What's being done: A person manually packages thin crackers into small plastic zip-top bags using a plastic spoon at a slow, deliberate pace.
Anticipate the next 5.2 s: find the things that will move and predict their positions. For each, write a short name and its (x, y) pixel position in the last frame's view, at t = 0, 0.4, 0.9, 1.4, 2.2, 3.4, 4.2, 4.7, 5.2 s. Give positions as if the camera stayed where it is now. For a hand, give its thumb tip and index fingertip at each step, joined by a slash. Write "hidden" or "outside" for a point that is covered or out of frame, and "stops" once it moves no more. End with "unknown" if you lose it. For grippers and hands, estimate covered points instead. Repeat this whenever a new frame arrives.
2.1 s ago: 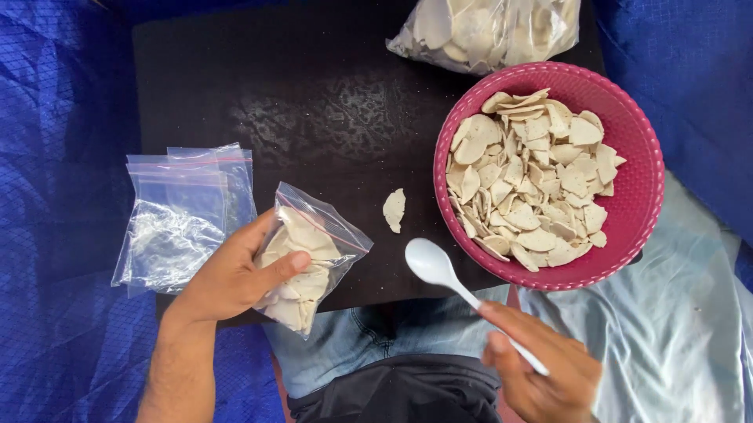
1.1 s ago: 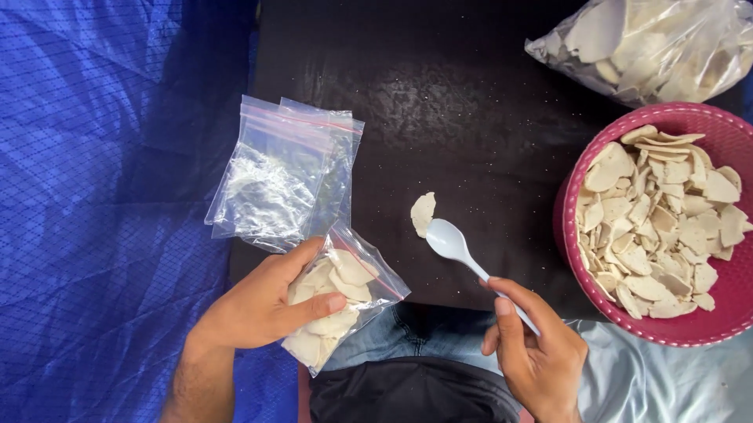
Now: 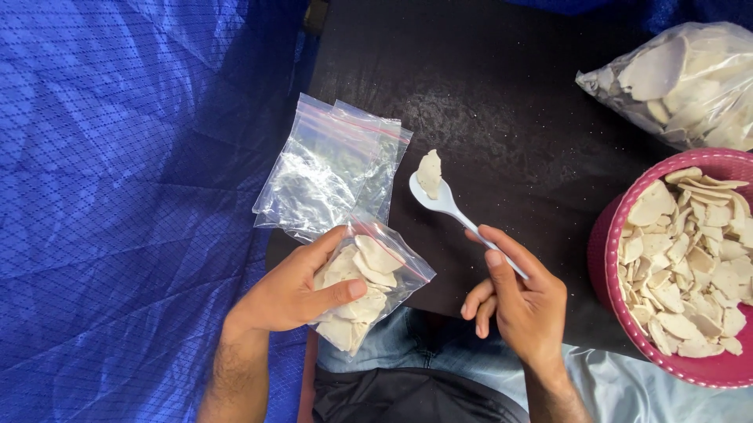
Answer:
white plastic spoon: (459, 215) (518, 309) (563, 334) (563, 335) (570, 345) (663, 265) stops
small zip-top bag of crackers: (366, 282) (405, 283) (459, 300) (487, 311) (474, 310) (483, 230) (479, 223) (478, 237) (482, 233)
elongated broken cracker: (429, 174) (471, 262) (500, 305) (514, 310) (501, 305) hidden hidden hidden hidden
left hand: (365, 285)/(379, 231) (399, 317)/(429, 247) (454, 323)/(484, 271) (485, 334)/(512, 291) (476, 322)/(497, 284) (463, 204)/(484, 205) (460, 228)/(468, 192) (463, 210)/(459, 203) (451, 198)/(465, 193)
right hand: (493, 252)/(480, 230) (586, 360)/(570, 335) outside/(628, 387) (652, 384)/(625, 354) outside/(643, 395) (496, 249)/(563, 197) (495, 253)/(522, 225) (479, 265)/(486, 231) (487, 263)/(500, 230)

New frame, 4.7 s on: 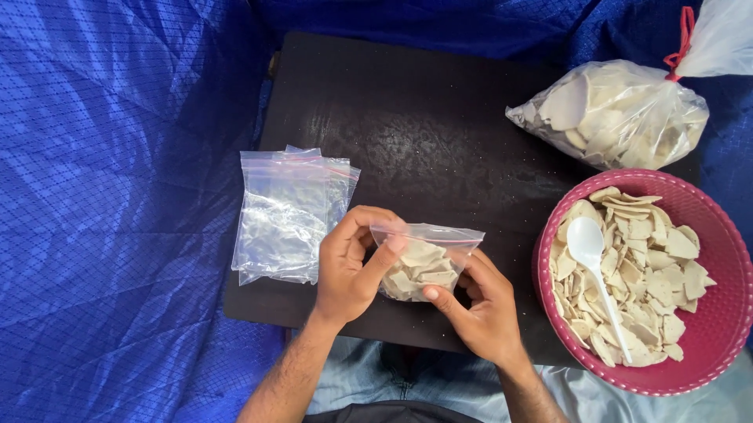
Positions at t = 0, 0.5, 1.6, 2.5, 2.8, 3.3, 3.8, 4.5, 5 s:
small zip-top bag of crackers: (421, 262) (426, 257) (428, 251) (443, 249) (426, 288) (417, 248) (422, 233) (446, 232) (427, 220)
left hand: (400, 238)/(397, 231) (387, 227)/(404, 221) (444, 283)/(441, 242) (445, 286)/(442, 217) (430, 378)/(476, 255) (449, 312)/(466, 240) (436, 273)/(444, 210) (452, 292)/(444, 220) (428, 267)/(419, 200)
right hand: (427, 288)/(432, 255) (436, 285)/(447, 253) (464, 283)/(469, 250) (470, 283)/(479, 249) (471, 303)/(460, 276) (466, 286)/(458, 236) (451, 287)/(473, 228) (453, 287)/(462, 259) (474, 322)/(493, 286)

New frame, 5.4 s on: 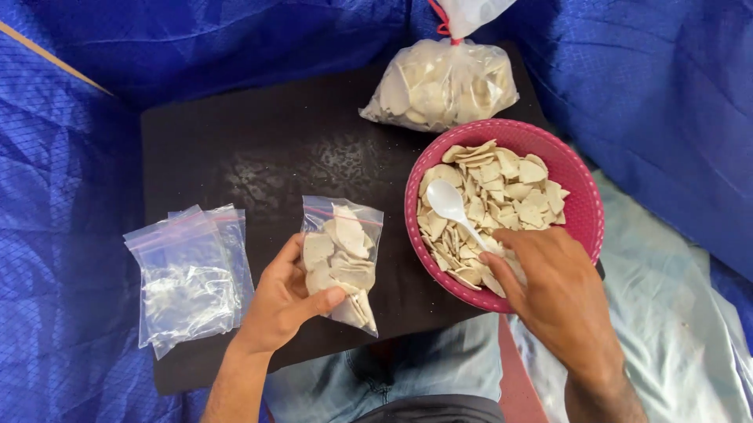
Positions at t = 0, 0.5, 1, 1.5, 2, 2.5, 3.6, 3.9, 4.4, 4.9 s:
white plastic spoon: (467, 226) (504, 204) (538, 157) (550, 155) (539, 161) (509, 181) (515, 182) (504, 215) (482, 257) (440, 274)
small zip-top bag of crackers: (341, 258) (374, 272) (382, 273) (376, 278) (374, 275) (376, 277) (372, 276) (381, 278) (400, 293) (401, 307)
oval speckled cracker: hidden hidden hidden hidden hidden hidden (484, 176) (472, 208) (443, 252) (411, 276)
left hand: (341, 293)/(334, 250) (378, 308)/(379, 255) (390, 305)/(396, 250) (385, 312)/(389, 263) (383, 307)/(391, 262) (387, 306)/(393, 264) (381, 303)/(388, 266) (389, 300)/(394, 263) (406, 316)/(412, 271) (405, 336)/(418, 294)
right hand: (485, 261)/(497, 235) (544, 230)/(544, 210) (594, 153)/(578, 148) (621, 143)/(595, 143) (601, 143)/(580, 148) (575, 184)/(544, 170) (552, 185)/(545, 181) (544, 217)/(537, 207) (524, 255)/(513, 243) (486, 278)/(475, 260)

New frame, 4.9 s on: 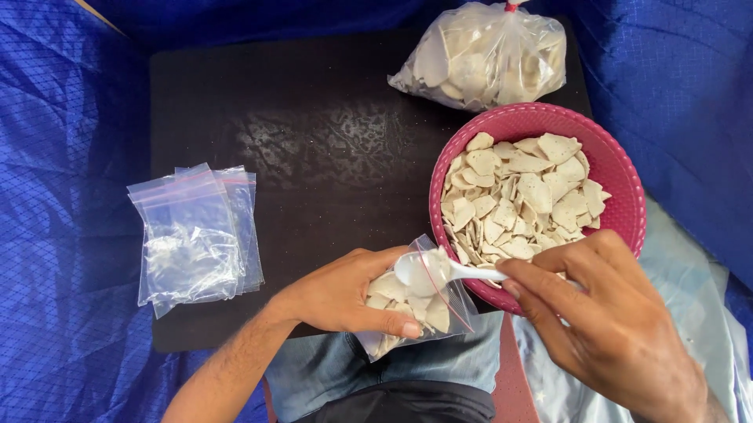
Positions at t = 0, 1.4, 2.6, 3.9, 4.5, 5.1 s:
white plastic spoon: (460, 271) (587, 208) (618, 210) (507, 253) (455, 258) (520, 225)
small zip-top bag of crackers: (413, 301) (388, 258) (413, 266) (411, 281) (371, 276) (346, 249)
angular pale cracker: (534, 193) (534, 193) (534, 193) (452, 260) (392, 280) hidden
left hand: (415, 333)/(432, 288) (387, 277)/(399, 250) (413, 268)/(423, 252) (414, 287)/(429, 261) (374, 295)/(387, 264) (343, 236)/(360, 233)
right hand: (514, 284)/(505, 264) (648, 219)/(639, 209) (660, 219)/(658, 217) (553, 250)/(549, 245) (503, 256)/(507, 254) (558, 244)/(562, 235)

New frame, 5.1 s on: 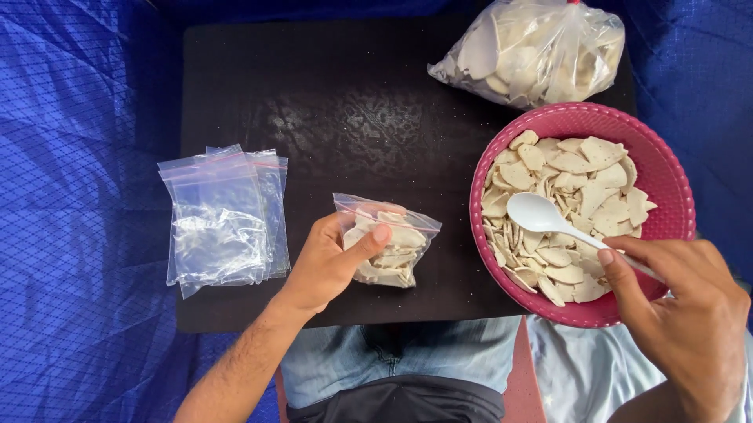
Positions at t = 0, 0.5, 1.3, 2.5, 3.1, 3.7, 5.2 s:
white plastic spoon: (567, 228) (570, 249) stops
small zip-top bag of crackers: (387, 241) (363, 236) (356, 262) (355, 279) (351, 281) (355, 283) (398, 200)
left hand: (387, 227)/(400, 226) (361, 210)/(368, 200) (357, 243)/(361, 228) (343, 244)/(346, 240) (341, 244)/(348, 243) (345, 242)/(349, 242) (366, 251)/(357, 221)
right hand: (608, 250)/(612, 241) (619, 277)/(628, 267) (383, 229)/(383, 220) (389, 241)/(388, 236) (386, 244)/(384, 238) (387, 243)/(386, 238) (398, 249)/(406, 222)

